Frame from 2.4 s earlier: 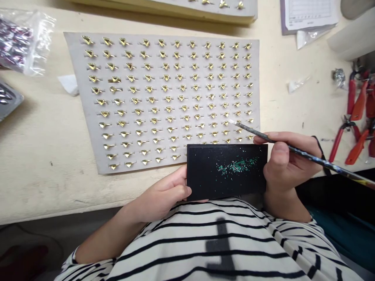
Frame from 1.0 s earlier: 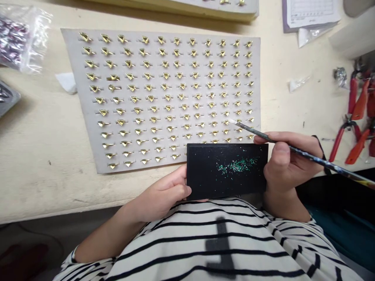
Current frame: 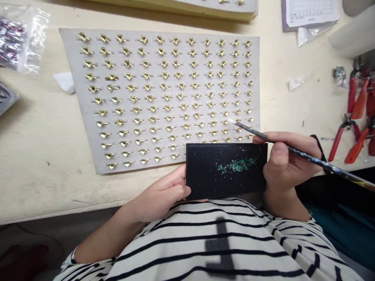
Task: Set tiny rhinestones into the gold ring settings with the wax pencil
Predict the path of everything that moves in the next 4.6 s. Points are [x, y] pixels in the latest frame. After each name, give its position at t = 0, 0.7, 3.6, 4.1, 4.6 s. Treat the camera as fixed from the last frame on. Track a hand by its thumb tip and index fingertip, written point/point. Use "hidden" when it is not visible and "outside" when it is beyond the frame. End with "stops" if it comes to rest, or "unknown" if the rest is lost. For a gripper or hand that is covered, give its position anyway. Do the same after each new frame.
patterned wax pencil with white tip: [302, 154] [302, 154] hidden [294, 175] [301, 146]

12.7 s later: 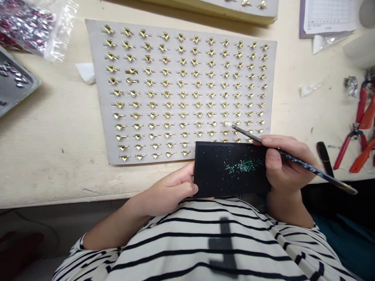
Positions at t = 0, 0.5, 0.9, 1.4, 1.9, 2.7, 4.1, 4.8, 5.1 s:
patterned wax pencil with white tip: [291, 158] [293, 154] [292, 155] [314, 165] [318, 179] [321, 178] [328, 159] [326, 158] [330, 163]
left hand: [201, 193]/[221, 169] [199, 190]/[219, 169] [200, 191]/[219, 168] [200, 188]/[218, 167] [201, 185]/[216, 163] stops
right hand: [265, 149]/[269, 141] [265, 148]/[271, 138] [264, 148]/[271, 138] [331, 173]/[327, 162] [336, 186]/[306, 175] [332, 179]/[312, 169] [301, 146]/[295, 138] [301, 145]/[294, 138] [325, 155]/[314, 144]

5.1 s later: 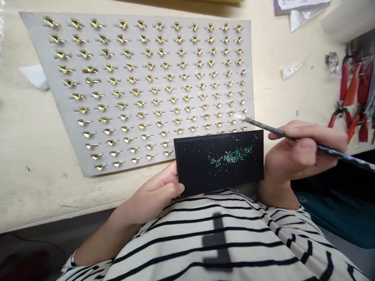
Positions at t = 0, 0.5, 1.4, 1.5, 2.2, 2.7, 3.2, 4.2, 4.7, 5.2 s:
patterned wax pencil with white tip: [311, 145] [307, 166] [307, 137] [307, 136] [311, 138] [309, 137] [310, 139] [312, 140] [306, 166] [305, 165]
right hand: [305, 138]/[293, 128] [312, 165]/[293, 165] [296, 128]/[282, 121] [294, 128]/[282, 121] [291, 127]/[279, 120] [284, 127]/[275, 122] [284, 128]/[276, 122] [292, 130]/[284, 122] [316, 164]/[294, 165] [311, 163]/[293, 163]

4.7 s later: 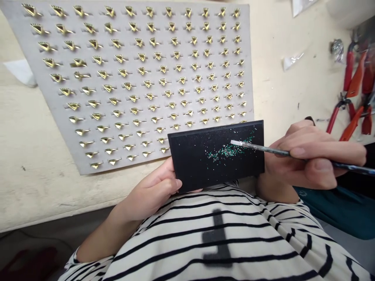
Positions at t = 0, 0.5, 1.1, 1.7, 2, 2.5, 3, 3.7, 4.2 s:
patterned wax pencil with white tip: [308, 158] [306, 158] [316, 136] [313, 135] [313, 136] [310, 135] [310, 159] [304, 154] [315, 132]
right hand: [318, 157]/[295, 159] [313, 156]/[293, 156] [289, 125]/[280, 117] [283, 123]/[275, 117] [284, 124]/[275, 117] [281, 122]/[272, 116] [316, 156]/[295, 156] [314, 154]/[292, 154] [309, 126]/[293, 117]

